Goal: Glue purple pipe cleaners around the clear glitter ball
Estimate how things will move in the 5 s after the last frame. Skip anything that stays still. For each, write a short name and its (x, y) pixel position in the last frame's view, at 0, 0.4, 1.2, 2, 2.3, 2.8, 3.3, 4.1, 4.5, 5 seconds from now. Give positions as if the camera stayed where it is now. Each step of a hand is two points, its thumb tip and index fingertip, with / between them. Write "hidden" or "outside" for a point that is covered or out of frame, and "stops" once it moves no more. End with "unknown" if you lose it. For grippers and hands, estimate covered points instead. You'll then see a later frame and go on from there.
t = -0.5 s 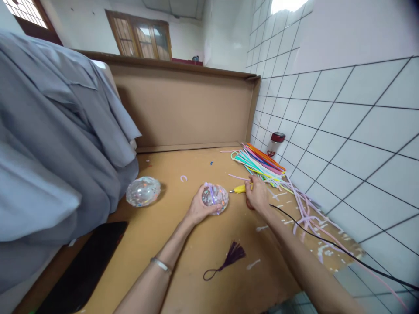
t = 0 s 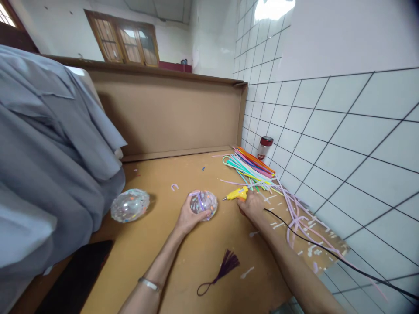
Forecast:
clear glitter ball: (204, 205) (204, 196) (205, 195) stops
purple pipe cleaner: (200, 200) (198, 186) (202, 187) (204, 188) stops
yellow hot glue gun: (241, 194) (236, 170) (222, 171) stops
left hand: (210, 211)/(200, 194) (210, 201)/(200, 185) (212, 200)/(202, 184) stops
right hand: (240, 197)/(247, 194) (233, 175)/(241, 173) (226, 176)/(228, 174) (227, 176)/(229, 174) (227, 176)/(229, 175) (228, 177)/(228, 175) stops

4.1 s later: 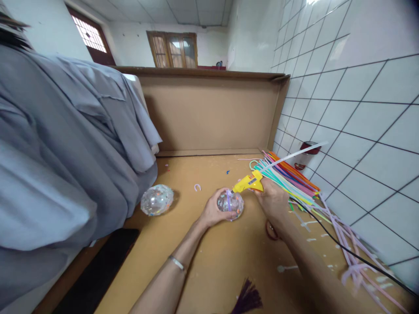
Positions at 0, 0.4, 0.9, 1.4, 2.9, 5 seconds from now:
purple pipe cleaner: (229, 198) (229, 198) (229, 198) (228, 199) (239, 208) (246, 226)
yellow hot glue gun: (251, 182) (251, 182) (251, 182) (255, 181) (278, 222) (278, 222)
left hand: (236, 215)/(229, 190) (237, 216)/(229, 190) (236, 216)/(229, 190) (236, 216)/(228, 190) (238, 218)/(231, 193) (240, 225)/(234, 198)
right hand: (258, 186)/(258, 187) (259, 186)/(259, 187) (259, 186)/(259, 188) (258, 188)/(261, 186) (238, 204)/(228, 204) (245, 223)/(233, 215)

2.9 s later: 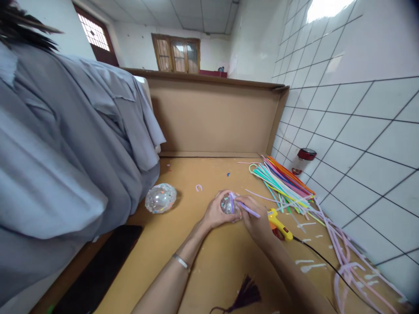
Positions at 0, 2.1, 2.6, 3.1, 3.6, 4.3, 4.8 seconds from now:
purple pipe cleaner: (242, 206) (248, 223) (246, 224) stops
right hand: (241, 203)/(232, 202) (247, 221)/(237, 213) (246, 221)/(236, 217) (243, 222)/(233, 218) (240, 222)/(232, 218) (242, 221)/(232, 215) (243, 220)/(233, 216)

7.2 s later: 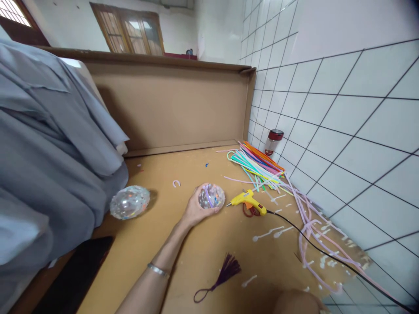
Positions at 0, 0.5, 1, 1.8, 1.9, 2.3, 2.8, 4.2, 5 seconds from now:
purple pipe cleaner: (208, 193) (207, 195) (208, 193) (212, 193) (215, 191) (216, 192) (216, 194) (216, 194) (216, 190)

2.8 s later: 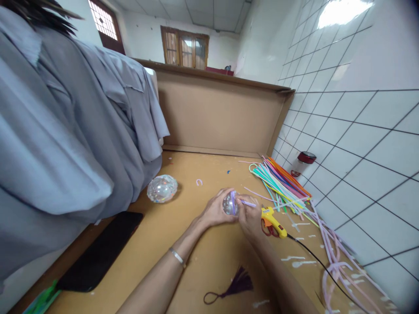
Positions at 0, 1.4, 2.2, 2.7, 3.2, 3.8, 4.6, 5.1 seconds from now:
purple pipe cleaner: (241, 201) (241, 202) (242, 198) (240, 199) (228, 192) (237, 196) (225, 188) (228, 191)
yellow hot glue gun: (272, 219) (272, 219) (272, 219) (272, 219) (272, 219) (272, 219) (266, 212) (265, 197)
left hand: (237, 219)/(235, 190) (236, 219)/(231, 191) (237, 218)/(234, 192) (238, 217)/(234, 192) (235, 213)/(230, 191) (237, 216)/(235, 193) (232, 209)/(225, 188) (233, 211)/(228, 189)
right hand: (239, 200)/(234, 200) (240, 200)/(234, 201) (241, 198)/(234, 197) (241, 199)/(233, 198) (255, 194)/(247, 190) (237, 196)/(230, 192) (264, 220)/(271, 218) (263, 205)/(271, 202)

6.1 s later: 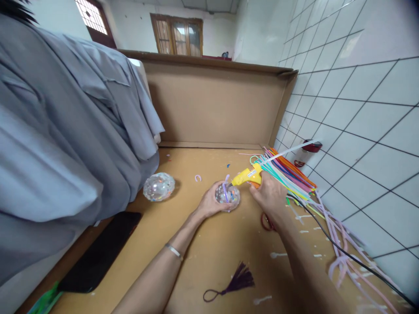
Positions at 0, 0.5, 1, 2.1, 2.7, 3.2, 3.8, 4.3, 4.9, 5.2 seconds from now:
yellow hot glue gun: (249, 176) (248, 176) (247, 177) (246, 177) (246, 177) (246, 177) (247, 176) (267, 198) (268, 212) (268, 212)
right hand: (253, 184)/(258, 181) (254, 185)/(257, 182) (254, 185)/(256, 183) (254, 185)/(256, 181) (254, 185)/(256, 182) (254, 185)/(256, 182) (255, 184)/(256, 183) (268, 203)/(273, 203) (240, 194)/(240, 177) (233, 191)/(226, 191)

